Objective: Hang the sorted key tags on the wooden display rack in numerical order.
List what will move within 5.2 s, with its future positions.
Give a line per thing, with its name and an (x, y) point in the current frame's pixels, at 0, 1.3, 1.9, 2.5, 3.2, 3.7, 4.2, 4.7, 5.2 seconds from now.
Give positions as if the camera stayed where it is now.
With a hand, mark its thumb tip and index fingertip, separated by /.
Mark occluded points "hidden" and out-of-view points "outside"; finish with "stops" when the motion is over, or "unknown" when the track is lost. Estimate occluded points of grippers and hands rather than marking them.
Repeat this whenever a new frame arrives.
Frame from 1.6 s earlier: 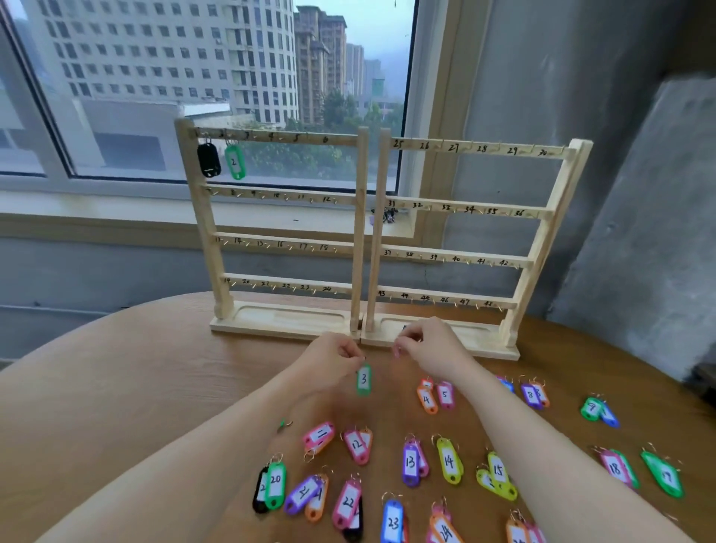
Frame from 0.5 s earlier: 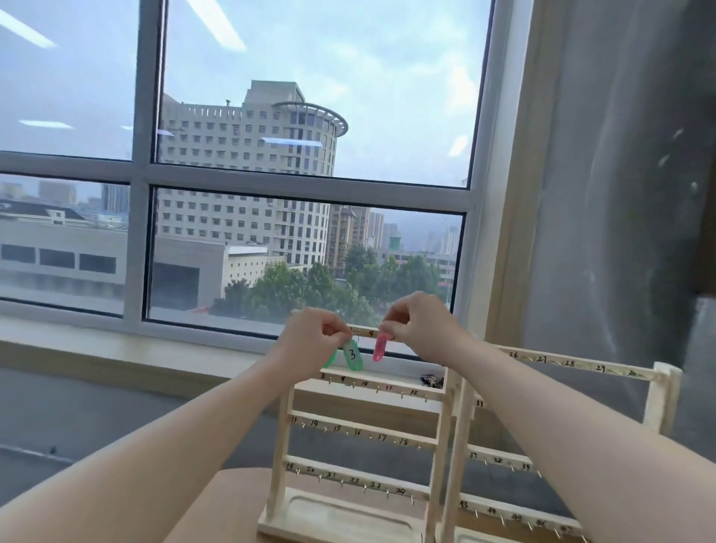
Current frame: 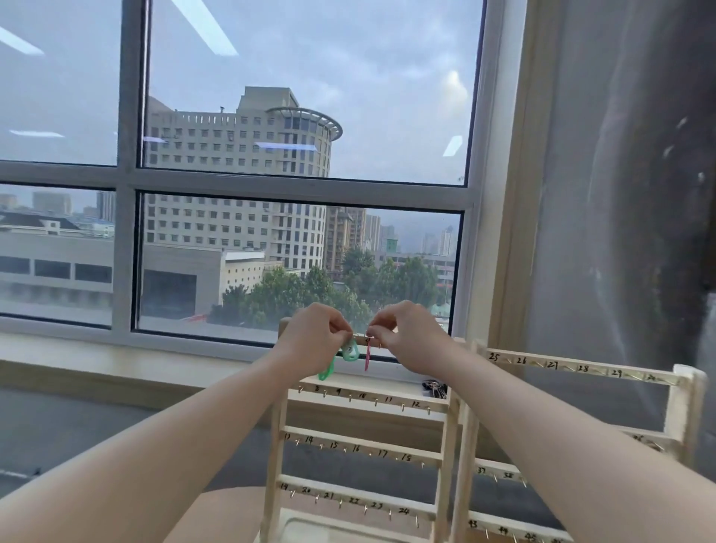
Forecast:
green key tag 3: (350, 350) hidden (356, 366) stops
pink key tag 3: (368, 355) (352, 367) stops
orange key tag 4: hidden hidden hidden hidden outside outside (379, 412) (376, 355) (377, 374)
left hand: (349, 331)/(355, 342) (345, 343)/(356, 342) (464, 485)/(466, 492) outside outside outside (383, 397)/(385, 411) (373, 333)/(374, 346) (372, 344)/(369, 367)
right hand: (370, 326)/(365, 338) (376, 332)/(374, 338) (540, 446)/(535, 453) outside outside outside (463, 477)/(451, 496) (425, 372)/(414, 389) (397, 343)/(387, 351)

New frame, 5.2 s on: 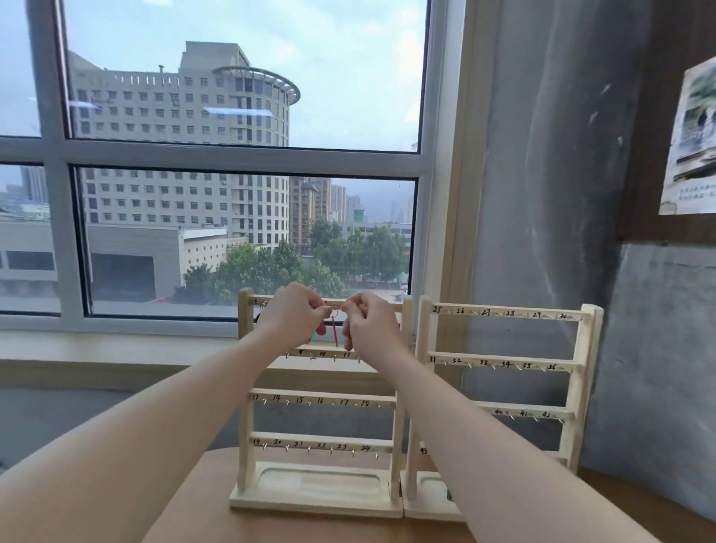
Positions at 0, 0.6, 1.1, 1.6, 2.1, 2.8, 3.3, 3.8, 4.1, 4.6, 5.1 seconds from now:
purple key tag 5: hidden hidden hidden hidden hidden outside outside outside (471, 526) (370, 357) (371, 313)
pink key tag 5: outside outside outside outside outside outside outside outside (535, 493) hidden hidden
left hand: (328, 306)/(326, 326) (315, 337)/(316, 349) (310, 353)/(308, 365) (368, 430)/(361, 445) outside outside outside outside (463, 509)/(470, 523) (370, 336)/(373, 344) (353, 300)/(357, 315)
right hand: (350, 303)/(341, 310) (338, 319)/(331, 332) (340, 315)/(335, 334) (439, 357)/(442, 383) outside outside outside outside (539, 497)/(531, 518) (419, 359)/(411, 378) (420, 337)/(412, 357)

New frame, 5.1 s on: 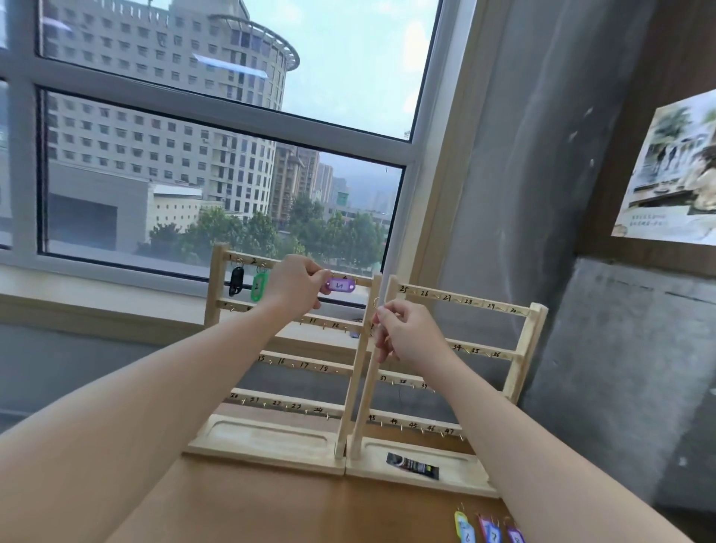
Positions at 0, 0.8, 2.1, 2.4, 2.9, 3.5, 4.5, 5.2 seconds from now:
purple key tag 5: (341, 284) (333, 290) (328, 296) (328, 296) (328, 296) hidden hidden hidden
yellow key tag 6: (460, 521) (460, 521) (460, 521) (460, 521) (460, 521) (461, 528) (372, 380) (346, 296)
light blue key tag 6: (467, 533) (467, 533) (467, 533) (467, 533) (467, 533) (478, 520) (459, 401) (401, 345)
left hand: (326, 268)/(328, 283) (327, 271)/(327, 287) (350, 322)/(349, 337) (424, 423)/(421, 436) (440, 504)/(457, 495) (448, 501)/(452, 507) (376, 362)/(379, 375) (345, 277)/(349, 288)
right hand: (383, 309)/(374, 325) (362, 280)/(353, 293) (399, 332)/(392, 353) (495, 428)/(490, 450) (478, 530)/outside (474, 524)/(481, 539) (465, 386)/(451, 409) (401, 329)/(391, 348)

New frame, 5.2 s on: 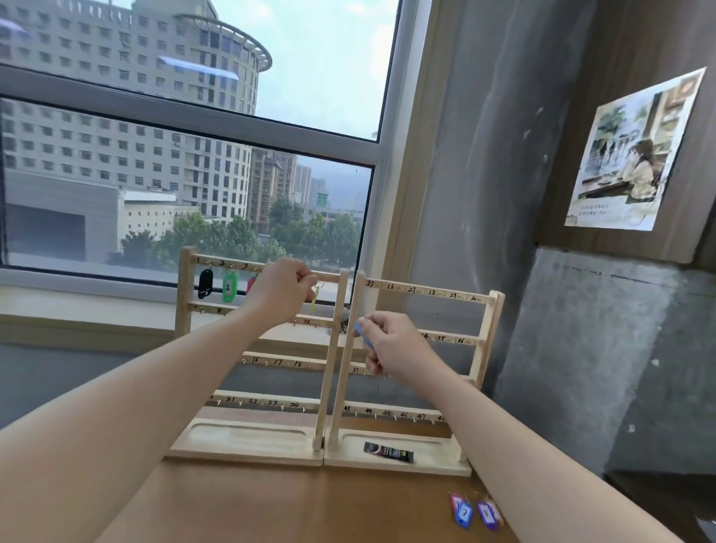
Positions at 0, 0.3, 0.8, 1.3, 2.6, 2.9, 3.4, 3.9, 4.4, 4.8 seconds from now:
light blue key tag 6: (364, 335) (354, 310) (333, 293) (328, 289) (319, 300) stops
pink key tag 7: (455, 504) (455, 504) (455, 504) (455, 504) (455, 504) (455, 505) (455, 506) (423, 446) (300, 376) (184, 396)
blue key tag 7: (463, 512) (463, 512) (463, 512) (463, 512) (463, 512) (459, 502) (479, 497) (470, 461) (391, 378) (304, 350)
left hand: (310, 274)/(315, 284) (312, 270)/(316, 281) (318, 265)/(320, 279) (314, 278)/(313, 293) (432, 488)/(442, 482) (443, 493)/(454, 484) (446, 486)/(453, 494) (418, 428)/(424, 439) (301, 352)/(303, 370) (180, 371)/(184, 386)
right hand: (363, 319)/(354, 338) (353, 296)/(345, 311) (333, 285)/(324, 297) (329, 279)/(319, 289) (465, 500)/(472, 511) (455, 497)/(471, 501) (475, 500)/(477, 519) (474, 446)/(459, 467) (398, 354)/(370, 386) (291, 351)/(279, 371)

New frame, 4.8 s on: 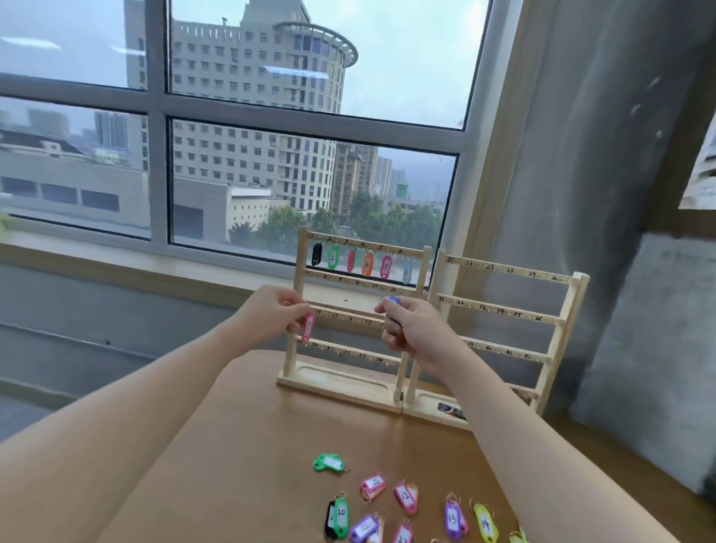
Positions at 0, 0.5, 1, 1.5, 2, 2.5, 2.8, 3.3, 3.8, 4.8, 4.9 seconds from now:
pink key tag 7: (308, 327) (307, 285) (309, 287) stops
blue key tag 7: (393, 305) (339, 289) (326, 286) (321, 287) (303, 291) stops
purple key tag 8: (548, 476) (548, 476) (548, 476) (548, 476) (548, 476) (548, 476) (548, 476) (537, 483) (465, 430) (333, 287) (331, 290)
orange key tag 8: hidden hidden hidden hidden hidden (558, 476) (558, 476) (553, 478) (507, 439) (360, 293) (353, 287)
left hand: (308, 307)/(310, 318) (303, 270)/(306, 279) (307, 272)/(309, 281) (290, 287)/(292, 297) (320, 342)/(322, 352) (500, 450)/(497, 454) (547, 469)/(538, 468) (540, 470)/(537, 468) (466, 418)/(463, 422) (330, 273)/(333, 282) (328, 274)/(329, 285)
right hand: (385, 300)/(376, 313) (332, 287)/(325, 297) (320, 281)/(313, 290) (314, 279)/(305, 291) (366, 333)/(361, 352) (567, 454)/(566, 473) (575, 477)/(573, 484) (549, 470)/(562, 479) (501, 440)/(504, 454) (359, 299)/(354, 307) (354, 293)/(349, 300)

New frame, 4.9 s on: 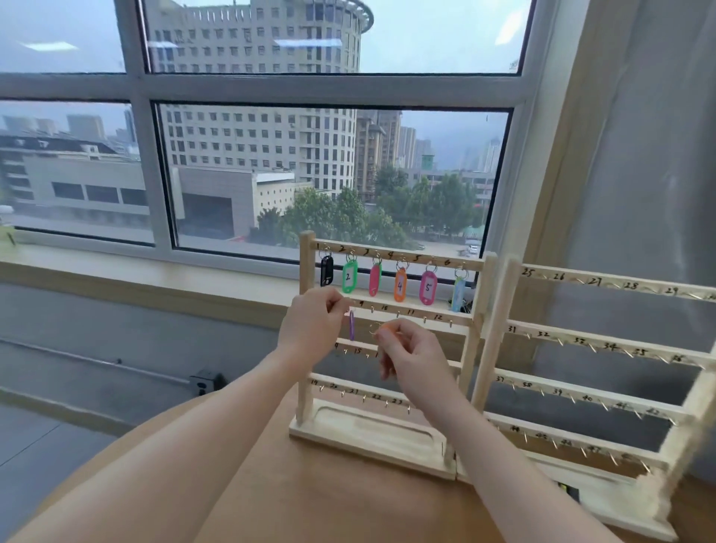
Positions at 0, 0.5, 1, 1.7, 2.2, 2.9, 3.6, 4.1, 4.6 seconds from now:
orange key tag 8: (383, 328) (367, 304) (354, 301) (349, 326) stops
green key tag 9: hidden hidden hidden hidden hidden outside outside (504, 473) (365, 346)
blue key tag 9: hidden hidden hidden hidden hidden outside outside outside (458, 385)
left hand: (346, 300)/(348, 316) (342, 297)/(342, 316) (333, 307)/(339, 323) (346, 363)/(350, 382) outside outside outside (511, 436)/(518, 466) (360, 333)/(371, 351)
right hand: (384, 332)/(377, 344) (364, 306)/(356, 317) (353, 302)/(345, 312) (387, 356)/(378, 378) outside outside outside (605, 472)/(589, 488) (440, 368)/(424, 376)

